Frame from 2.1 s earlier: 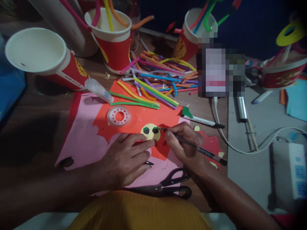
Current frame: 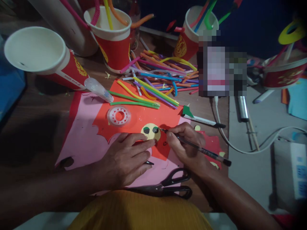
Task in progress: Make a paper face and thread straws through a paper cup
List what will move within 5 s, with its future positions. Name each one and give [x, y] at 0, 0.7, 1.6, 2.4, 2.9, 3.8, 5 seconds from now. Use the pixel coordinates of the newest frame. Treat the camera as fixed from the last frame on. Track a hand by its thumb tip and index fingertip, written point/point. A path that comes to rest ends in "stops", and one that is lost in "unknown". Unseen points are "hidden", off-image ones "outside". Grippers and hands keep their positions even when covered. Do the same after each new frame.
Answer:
black gel pen: [195, 147] [195, 147] [199, 148] [199, 147] [196, 147] [195, 194] [206, 167]
gel pen cap: [150, 163] [150, 163] [150, 163] [150, 163] [150, 162] [145, 162] [136, 142]
left hand: [149, 161]/[149, 159] [149, 161]/[149, 159] [149, 161]/[149, 159] [149, 161]/[149, 159] [149, 161]/[149, 159] [145, 163]/[150, 160] [130, 154]/[141, 144]
right hand: [169, 132]/[172, 137] [169, 132]/[171, 137] [171, 134]/[173, 139] [171, 133]/[173, 138] [170, 133]/[172, 137] [171, 186]/[168, 178] [203, 161]/[199, 152]

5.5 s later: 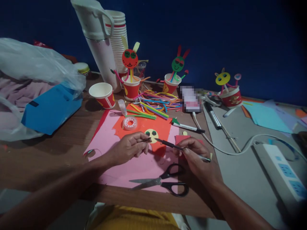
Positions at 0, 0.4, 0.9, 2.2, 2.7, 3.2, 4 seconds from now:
black gel pen: [183, 149] [184, 154] [180, 157] [175, 161] [173, 161] [174, 160] [171, 162]
gel pen cap: [147, 140] [152, 147] [153, 153] [152, 158] stops
left hand: [149, 143]/[149, 142] [151, 145]/[154, 148] [154, 154]/[157, 155] [156, 158]/[155, 164] [154, 158]/[155, 165] [153, 158]/[154, 160] [149, 160]/[152, 162]
right hand: [182, 146]/[180, 148] [184, 149]/[184, 154] [177, 153]/[179, 159] [170, 157]/[171, 162] [170, 156]/[172, 162] [170, 156]/[171, 160] [167, 160]/[166, 161]

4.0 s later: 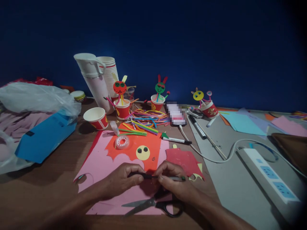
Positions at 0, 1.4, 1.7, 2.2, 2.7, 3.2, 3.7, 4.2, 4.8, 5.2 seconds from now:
black gel pen: [162, 178] [162, 175] [162, 175] [163, 175] [162, 176] [162, 175] [162, 176] [166, 176] [167, 182] [168, 182]
gel pen cap: [143, 175] [140, 170] [140, 169] [140, 170] [141, 171] [142, 172] [143, 175] [146, 176] [144, 178] [143, 180]
left hand: [141, 178]/[145, 181] [139, 174]/[144, 173] [139, 173]/[143, 174] [139, 174]/[143, 176] [141, 173]/[142, 174] [140, 176]/[141, 179] [142, 178]/[141, 183] [144, 180]/[144, 185] [141, 184]/[149, 182] [138, 183]/[141, 186]
right hand: [156, 176]/[157, 177] [158, 177]/[158, 176] [157, 179]/[157, 176] [157, 176]/[157, 176] [157, 177]/[156, 177] [156, 177]/[156, 177] [156, 178]/[158, 179] [159, 178]/[161, 179] [156, 186]/[156, 183] [157, 183]/[157, 183]

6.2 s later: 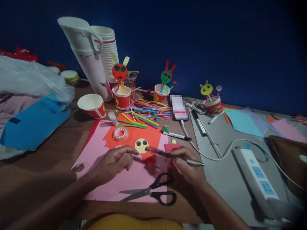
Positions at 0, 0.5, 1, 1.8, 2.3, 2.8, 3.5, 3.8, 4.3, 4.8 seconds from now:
black gel pen: [177, 158] [182, 146] [164, 144] [164, 148] stops
gel pen cap: [153, 150] [166, 137] [156, 134] stops
white marker: [177, 135] [177, 135] [177, 135] [177, 135] [177, 135] [174, 135] [140, 145] [157, 131] [163, 143] [199, 126]
black marker cap: [188, 139] [188, 139] [188, 139] hidden hidden hidden hidden [153, 148] [149, 157] [144, 184]
green paper scrap: [165, 130] [165, 130] [165, 130] [163, 128] [167, 141] stops
left hand: [133, 157]/[138, 157] [146, 170]/[147, 175] [147, 162]/[149, 168] [147, 172]/[148, 180] unknown
right hand: [171, 160]/[169, 157] [180, 155]/[173, 146] [166, 171]/[160, 150] [166, 132]/[166, 131] [169, 143]/[169, 140] [178, 137]/[178, 136] [147, 153]/[145, 155] [155, 136]/[148, 137] [150, 152]/[150, 156] [185, 125]/[177, 131]

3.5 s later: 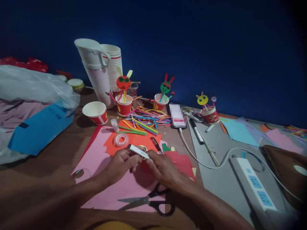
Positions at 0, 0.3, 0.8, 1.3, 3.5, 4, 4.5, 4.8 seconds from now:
white marker: [140, 152] [156, 139] [161, 151] [194, 134] [154, 167] [161, 157] [156, 160] [154, 160]
black marker cap: hidden [153, 155] [149, 164] [143, 192] hidden hidden hidden hidden
left hand: [142, 158]/[140, 161] [141, 153]/[143, 156] [152, 171]/[148, 176] [146, 202]/[140, 210] [138, 176]/[142, 168] [139, 178]/[140, 172] stops
right hand: [147, 160]/[144, 163] [155, 144]/[148, 144] [150, 159]/[149, 163] [182, 133]/[175, 139] [142, 163]/[138, 156] [155, 154]/[150, 151] [148, 160]/[150, 161] [147, 159]/[149, 162]

